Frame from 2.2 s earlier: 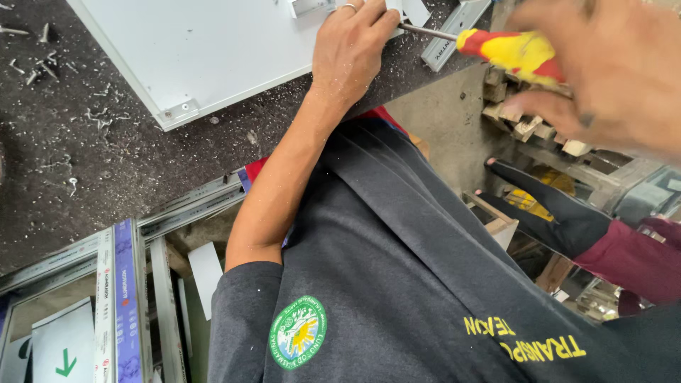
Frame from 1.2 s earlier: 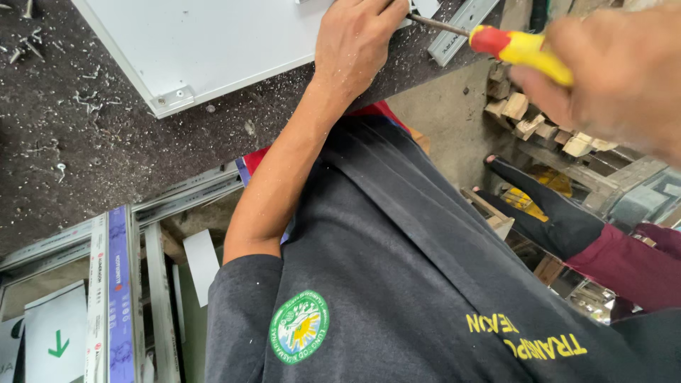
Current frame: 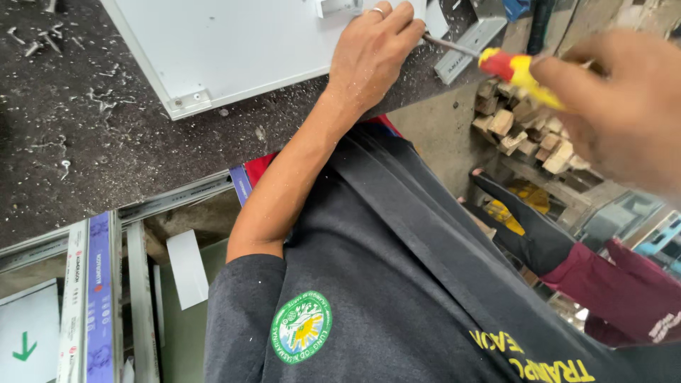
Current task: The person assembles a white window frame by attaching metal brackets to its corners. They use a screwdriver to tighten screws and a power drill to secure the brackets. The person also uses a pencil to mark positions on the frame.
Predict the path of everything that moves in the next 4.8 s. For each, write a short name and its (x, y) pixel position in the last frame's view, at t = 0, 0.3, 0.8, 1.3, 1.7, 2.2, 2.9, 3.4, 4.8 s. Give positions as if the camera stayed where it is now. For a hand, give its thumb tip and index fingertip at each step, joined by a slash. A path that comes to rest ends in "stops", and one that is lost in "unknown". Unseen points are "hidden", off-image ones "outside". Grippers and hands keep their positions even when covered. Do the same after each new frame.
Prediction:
red and yellow screwdriver: (509, 67) (524, 48) (527, 61) (518, 46) (523, 40) (535, 50) (527, 52) (527, 52) (528, 101)
white framed panel: (239, 34) (239, 34) (239, 34) (239, 34) (239, 34) (239, 34) (239, 34) (239, 34) outside
left hand: (403, 41)/(412, 32) (397, 38)/(410, 27) (415, 36)/(421, 27) (408, 32)/(413, 26) (409, 29)/(418, 18) (407, 37)/(421, 26) (408, 32)/(418, 23) (401, 32)/(415, 21) (402, 55)/(405, 42)
right hand: (532, 108)/(534, 62) (558, 38)/(550, 50) (547, 95)/(546, 66) (537, 88)/(523, 39) (530, 40)/(519, 28) (525, 77)/(528, 40) (548, 88)/(531, 28) (540, 70)/(538, 25) (541, 121)/(550, 96)

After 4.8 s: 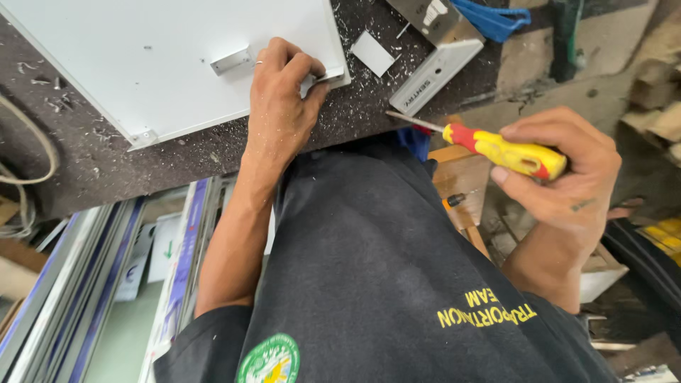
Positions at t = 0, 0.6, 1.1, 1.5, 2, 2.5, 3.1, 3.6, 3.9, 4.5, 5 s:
red and yellow screwdriver: (479, 141) (454, 174) (387, 116) (344, 142) (324, 182) (295, 203) (318, 191) (318, 206) (321, 196) (347, 173) (348, 180)
white framed panel: (186, 51) (174, 45) (171, 45) (175, 38) (148, 40) (109, 49) outside outside outside outside outside
left hand: (326, 85)/(318, 75) (321, 101)/(321, 89) (295, 121)/(293, 115) (262, 126)/(250, 128) (236, 150)/(210, 153) (204, 182)/(152, 195) (243, 211)/(296, 200) (252, 239)/(269, 272) (237, 240)/(273, 278) (270, 215)/(275, 272) (248, 237)/(269, 314)
right hand: (499, 171)/(515, 135) (443, 217)/(452, 175) (355, 155)/(348, 110) (299, 163)/(303, 128) (272, 190)/(265, 144) (237, 201)/(228, 179) (236, 176)/(273, 163) (242, 175)/(279, 175) (245, 170)/(288, 171) (254, 152)/(316, 128) (257, 164)/(323, 142)

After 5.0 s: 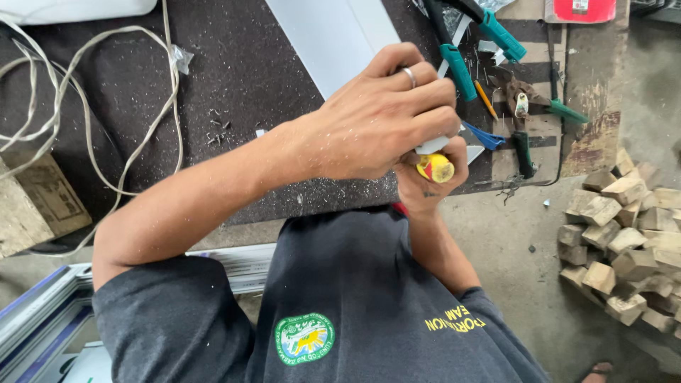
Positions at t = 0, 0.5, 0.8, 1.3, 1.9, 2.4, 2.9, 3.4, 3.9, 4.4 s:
red and yellow screwdriver: (434, 168) (432, 159) (438, 159) (450, 257) (338, 250) (345, 248) (340, 243) (326, 234) (337, 239) (372, 261)
white framed panel: (338, 40) (323, 25) (305, 26) outside outside outside (288, 8) (292, 1) outside (324, 14)
left hand: (411, 146)/(445, 130) (409, 136)/(438, 116) (408, 130)/(435, 96) (416, 117)/(437, 78) (418, 129)/(441, 91) (420, 128)/(437, 89) (427, 139)/(439, 98) (435, 137)/(446, 98) (442, 139)/(451, 102) (413, 134)/(452, 87)
right hand: (390, 156)/(427, 147) (393, 140)/(420, 136) (431, 154)/(435, 138) (449, 285)/(466, 262) (289, 289)/(341, 268) (294, 290)/(351, 266) (355, 262)/(328, 212) (310, 235)/(329, 231) (363, 241)/(338, 207) (386, 266)/(380, 238)

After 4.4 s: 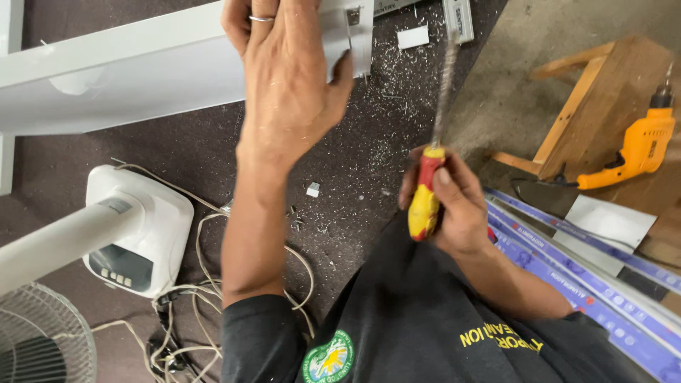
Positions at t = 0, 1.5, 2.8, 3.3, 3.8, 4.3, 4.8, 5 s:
red and yellow screwdriver: (428, 179) outside (495, 31) (502, 29) (485, 26) (487, 29) (471, 39) (472, 36)
white framed panel: (160, 72) (401, 19) (390, 99) (381, 124) stops
left hand: (341, 52)/outside (439, 88)/(379, 111) (409, 173)/(381, 172) (454, 80)/(444, 72) (453, 83)/(448, 81) (458, 83)/(450, 80) (426, 118)/(413, 109) (339, 214)/(318, 213)
right hand: (442, 172)/(417, 153) outside (479, 51)/(479, 33) (504, 49)/(494, 13) (489, 48)/(475, 16) (497, 48)/(479, 17) (480, 51)/(465, 23) (487, 31)/(481, 8)

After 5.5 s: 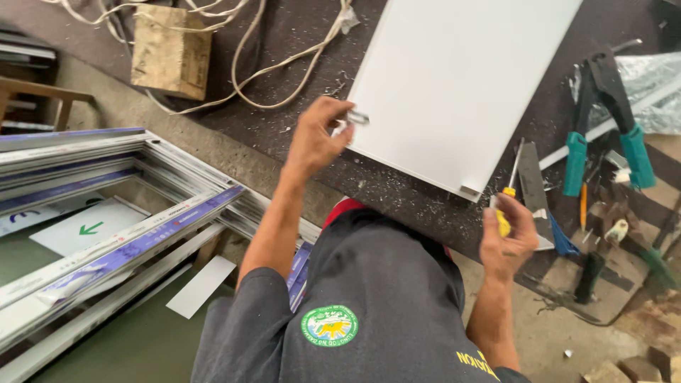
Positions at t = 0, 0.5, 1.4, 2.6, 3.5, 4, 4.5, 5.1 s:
small rectangular aluminum bracket: (354, 117) (466, 190) (452, 176) (456, 174) (473, 184) (474, 188) (478, 185) (481, 191)
left hand: (351, 129)/(353, 108) (464, 197)/(487, 170) (444, 185)/(463, 149) (444, 183)/(466, 150) (457, 186)/(475, 178) (464, 190)/(479, 182) (466, 189)/(483, 179) (470, 187)/(483, 186)
right hand: (489, 210)/(501, 199) (512, 218)/(526, 207) (465, 193)/(474, 177) (469, 192)/(486, 172) (526, 215)/(543, 209) (469, 217)/(512, 199) (471, 217)/(516, 200) (471, 223)/(520, 203)

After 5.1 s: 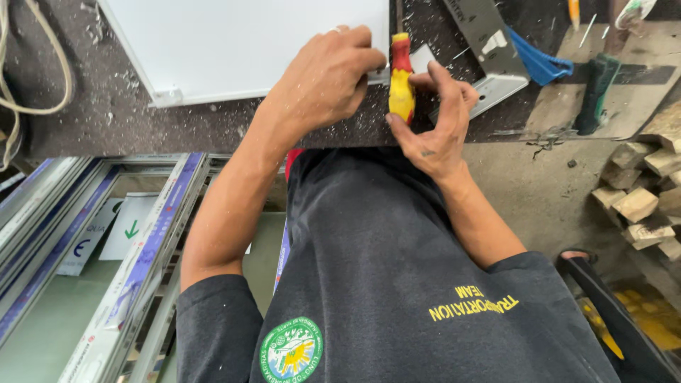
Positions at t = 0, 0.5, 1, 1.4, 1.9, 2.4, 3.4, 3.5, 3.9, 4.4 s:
red and yellow screwdriver: (401, 74) (401, 74) (401, 74) (401, 74) (394, 91) (493, 189) (305, 186) (320, 204) (361, 133) (359, 140)
small rectangular aluminum bracket: (376, 74) (370, 76) (344, 59) (320, 44) (286, 23) hidden hidden hidden hidden hidden
left hand: (360, 78)/(374, 66) (349, 83)/(363, 74) (370, 79)/(369, 74) (368, 90)/(380, 70) (326, 78)/(326, 50) (347, 85)/(350, 77) (342, 83)/(352, 77) stops
right hand: (392, 116)/(433, 64) (386, 117)/(426, 63) (392, 116)/(432, 65) (401, 117)/(433, 73) (387, 132)/(417, 80) (544, 208)/(606, 139) (369, 198)/(362, 184) (382, 211)/(363, 184) (396, 141)/(420, 93) (392, 141)/(406, 94)

